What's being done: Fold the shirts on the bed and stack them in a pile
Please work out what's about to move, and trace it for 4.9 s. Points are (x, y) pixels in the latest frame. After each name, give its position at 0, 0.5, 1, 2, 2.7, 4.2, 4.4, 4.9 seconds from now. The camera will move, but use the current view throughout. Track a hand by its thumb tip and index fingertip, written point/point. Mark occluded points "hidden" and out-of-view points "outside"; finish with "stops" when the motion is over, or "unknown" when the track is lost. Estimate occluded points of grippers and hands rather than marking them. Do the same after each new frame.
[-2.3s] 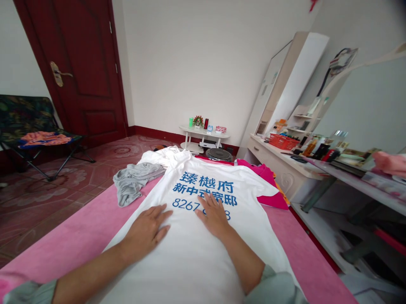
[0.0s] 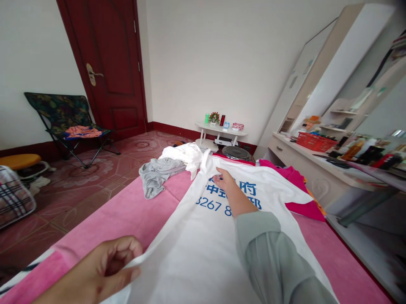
white T-shirt with blue print: (217, 221) (225, 226) (228, 230) (227, 216) (229, 219) (229, 218) (240, 220) (240, 220)
left hand: (141, 270)/(135, 273) (202, 290)/(203, 282) outside unknown
right hand: (216, 167)/(215, 169) (228, 157)/(226, 158) (230, 170)/(231, 168) (227, 164)/(229, 163) (235, 170)/(233, 163) (220, 179)/(222, 173) (260, 183)/(256, 179) (301, 192)/(305, 193)

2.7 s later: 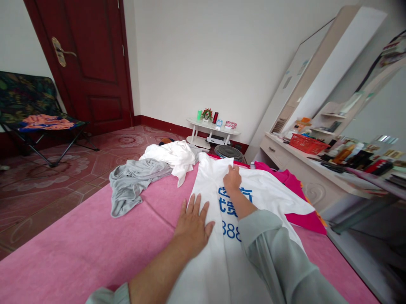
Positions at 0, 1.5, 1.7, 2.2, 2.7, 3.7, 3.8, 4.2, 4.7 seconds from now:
white T-shirt with blue print: (222, 232) (223, 235) (237, 241) (236, 237) (233, 240) (236, 286) (240, 294) (239, 261) (234, 254)
right hand: (230, 175)/(228, 166) (212, 185)/(215, 177) (259, 192)/(253, 186) (303, 202)/(307, 202) (263, 163)/(263, 160) outside outside unknown

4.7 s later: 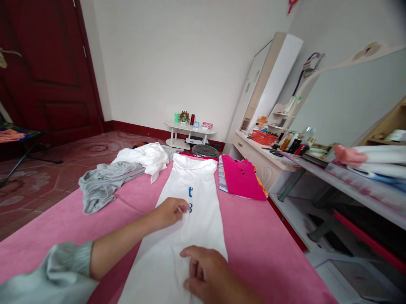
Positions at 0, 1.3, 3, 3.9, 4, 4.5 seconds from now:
white T-shirt with blue print: (190, 220) (190, 216) (195, 207) (196, 212) (195, 212) (190, 217)
left hand: (179, 216)/(189, 211) (183, 178)/(180, 169) (197, 198)/(196, 187) unknown
right hand: (191, 285)/(180, 256) (189, 285)/(174, 268) (210, 164)/(212, 158) (201, 167)/(206, 160) (200, 165)/(206, 157) (194, 186)/(194, 179)

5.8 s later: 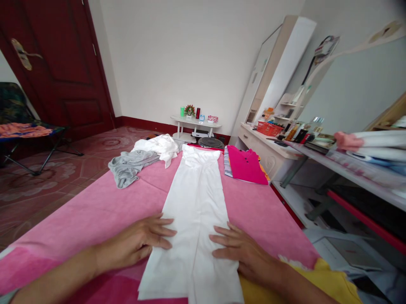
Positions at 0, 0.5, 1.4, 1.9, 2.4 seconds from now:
white T-shirt with blue print: (197, 211) (198, 187) (198, 186) (198, 192) (201, 193)
left hand: (158, 248)/(174, 250) (175, 198)/(176, 202) (169, 226)/(179, 205) unknown

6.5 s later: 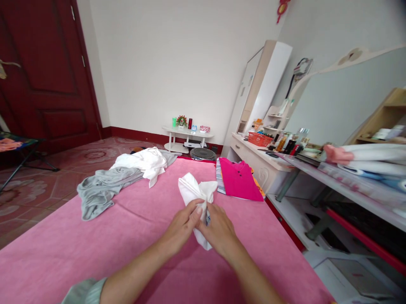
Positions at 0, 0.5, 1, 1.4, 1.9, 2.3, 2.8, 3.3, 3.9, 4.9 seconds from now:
white T-shirt with blue print: (199, 203) (215, 190) (238, 174) (240, 176) (238, 177) (238, 177) (238, 176) (238, 181) stops
plain white shirt: (143, 162) (143, 162) (143, 162) (143, 162) (143, 162) (143, 162) (143, 162) (143, 162) (143, 162) (143, 182)
left hand: (200, 208)/(206, 203) (169, 196)/(175, 195) (179, 197)/(180, 192) (181, 198)/(181, 194) (183, 199)/(183, 194) (185, 202)/(185, 196) (185, 204)/(186, 199) (184, 207)/(187, 205) (174, 198)/(177, 191) (178, 207)/(181, 208)
right hand: (197, 218)/(202, 207) (227, 193)/(225, 188) (242, 174)/(246, 175) (256, 179)/(255, 179) (223, 178)/(226, 171) (226, 182)/(228, 174) (242, 189)/(254, 185) (209, 201)/(214, 190) (182, 223)/(182, 209) (201, 202)/(197, 198)

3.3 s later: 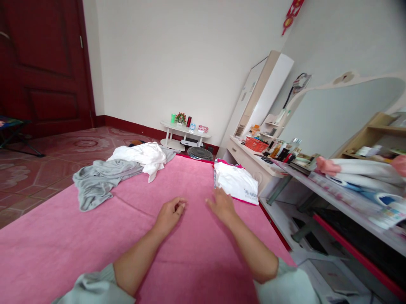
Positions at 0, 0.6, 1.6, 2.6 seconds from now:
plain white shirt: (141, 157) (141, 157) (149, 177) (157, 215)
left hand: (186, 204)/(188, 202) (176, 195)/(179, 188) (184, 203)/(186, 204) (196, 292)/(196, 281)
right hand: (209, 200)/(214, 189) (183, 219)/(183, 205) (202, 200)/(197, 196) (188, 201)/(183, 194)

